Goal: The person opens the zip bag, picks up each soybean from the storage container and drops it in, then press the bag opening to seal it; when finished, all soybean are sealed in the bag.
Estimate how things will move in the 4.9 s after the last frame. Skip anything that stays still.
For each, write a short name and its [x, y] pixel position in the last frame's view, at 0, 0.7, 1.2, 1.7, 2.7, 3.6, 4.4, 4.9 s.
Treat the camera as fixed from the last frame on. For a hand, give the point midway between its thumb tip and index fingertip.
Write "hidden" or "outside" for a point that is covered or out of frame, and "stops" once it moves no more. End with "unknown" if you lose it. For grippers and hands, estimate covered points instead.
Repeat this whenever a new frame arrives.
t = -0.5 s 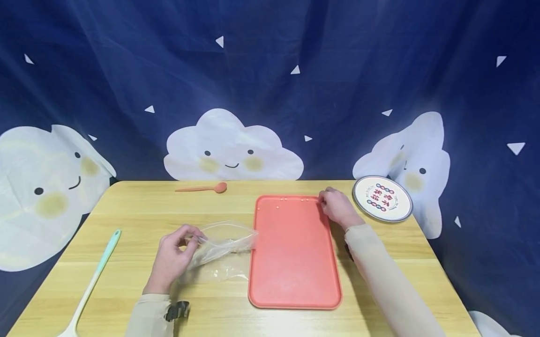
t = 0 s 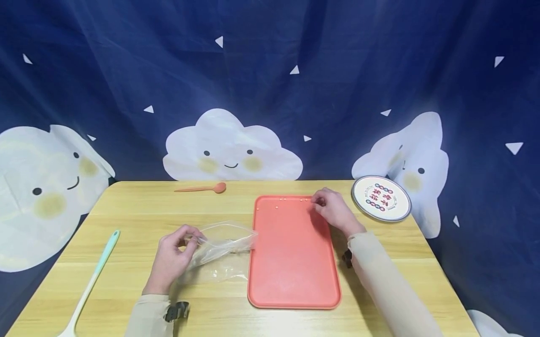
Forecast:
soybean: [313, 204] [285, 209] [254, 220] [232, 229] hidden hidden hidden hidden
right hand: [312, 205] [282, 211] [253, 222] [230, 231] [276, 203] [305, 201] [307, 203] [310, 205]

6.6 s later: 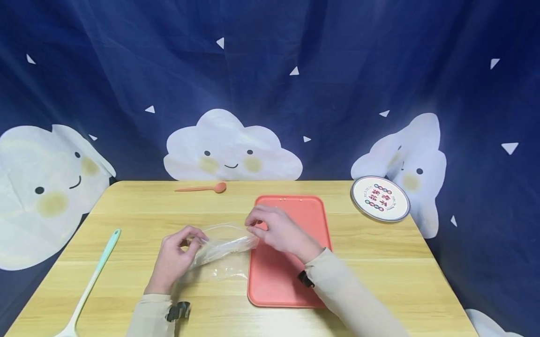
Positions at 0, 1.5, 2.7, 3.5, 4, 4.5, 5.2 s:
soybean: [276, 207] [276, 207] [277, 208] [282, 210] [274, 216] [250, 227] [222, 236]
right hand: [246, 230] [275, 207] [275, 210] [281, 212] [272, 218] [248, 229] [221, 238]

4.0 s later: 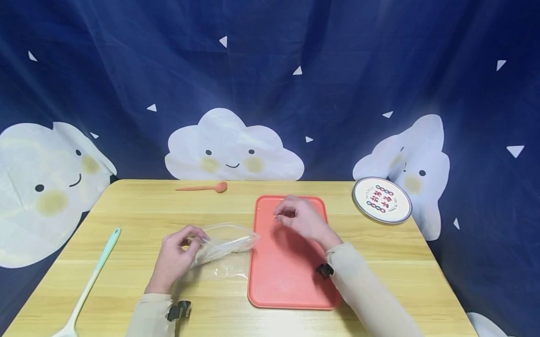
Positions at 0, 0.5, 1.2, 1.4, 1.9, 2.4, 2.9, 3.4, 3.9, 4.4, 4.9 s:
soybean: [276, 216] [251, 227] [223, 236] hidden hidden hidden hidden hidden hidden hidden hidden
soybean: [301, 200] [301, 200] [301, 200] [301, 200] [301, 200] [301, 200] [301, 200] [302, 200] [305, 202] [300, 204] [282, 210]
right hand: [273, 218] [250, 230] [222, 239] [226, 232] [277, 199] [299, 201] [300, 203] [302, 204] [304, 205] [298, 204] [280, 213]

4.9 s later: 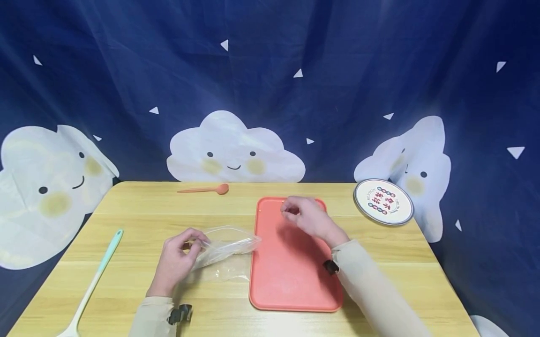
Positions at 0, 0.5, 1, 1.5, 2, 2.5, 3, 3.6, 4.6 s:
soybean: [283, 212] [258, 228] [235, 233] hidden hidden hidden hidden hidden hidden
right hand: [281, 214] [256, 230] [233, 238] [226, 242] [268, 209] [285, 206] [284, 205] [290, 208] [282, 210]

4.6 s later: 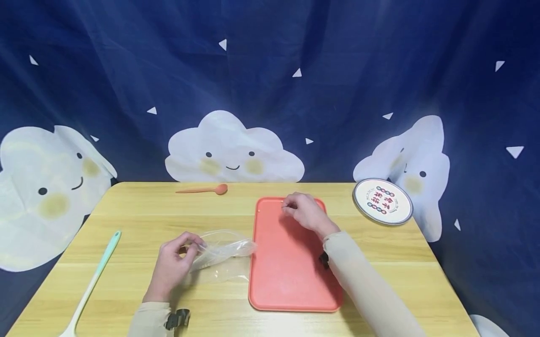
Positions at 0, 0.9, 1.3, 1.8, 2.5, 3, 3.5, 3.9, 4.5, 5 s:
soybean: [284, 208] [251, 235] [232, 241] hidden hidden hidden hidden hidden hidden hidden
soybean: [259, 210] [259, 210] [259, 210] [259, 210] [259, 210] [259, 210] [259, 210] [261, 210] [270, 212] [275, 215]
right hand: [281, 210] [248, 236] [230, 244] [226, 242] [260, 211] [257, 213] [258, 213] [260, 213] [267, 215] [272, 218]

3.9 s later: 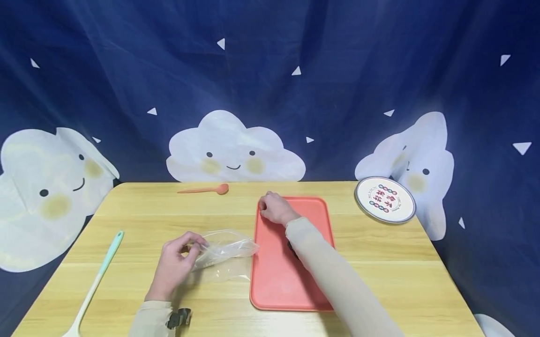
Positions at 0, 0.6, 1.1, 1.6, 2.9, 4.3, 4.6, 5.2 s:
soybean: [262, 210] [270, 212] [275, 214] [273, 225] [233, 239] hidden hidden hidden
right hand: [261, 213] [268, 214] [273, 217] [271, 228] [235, 241] [281, 202] [281, 203] [284, 206]

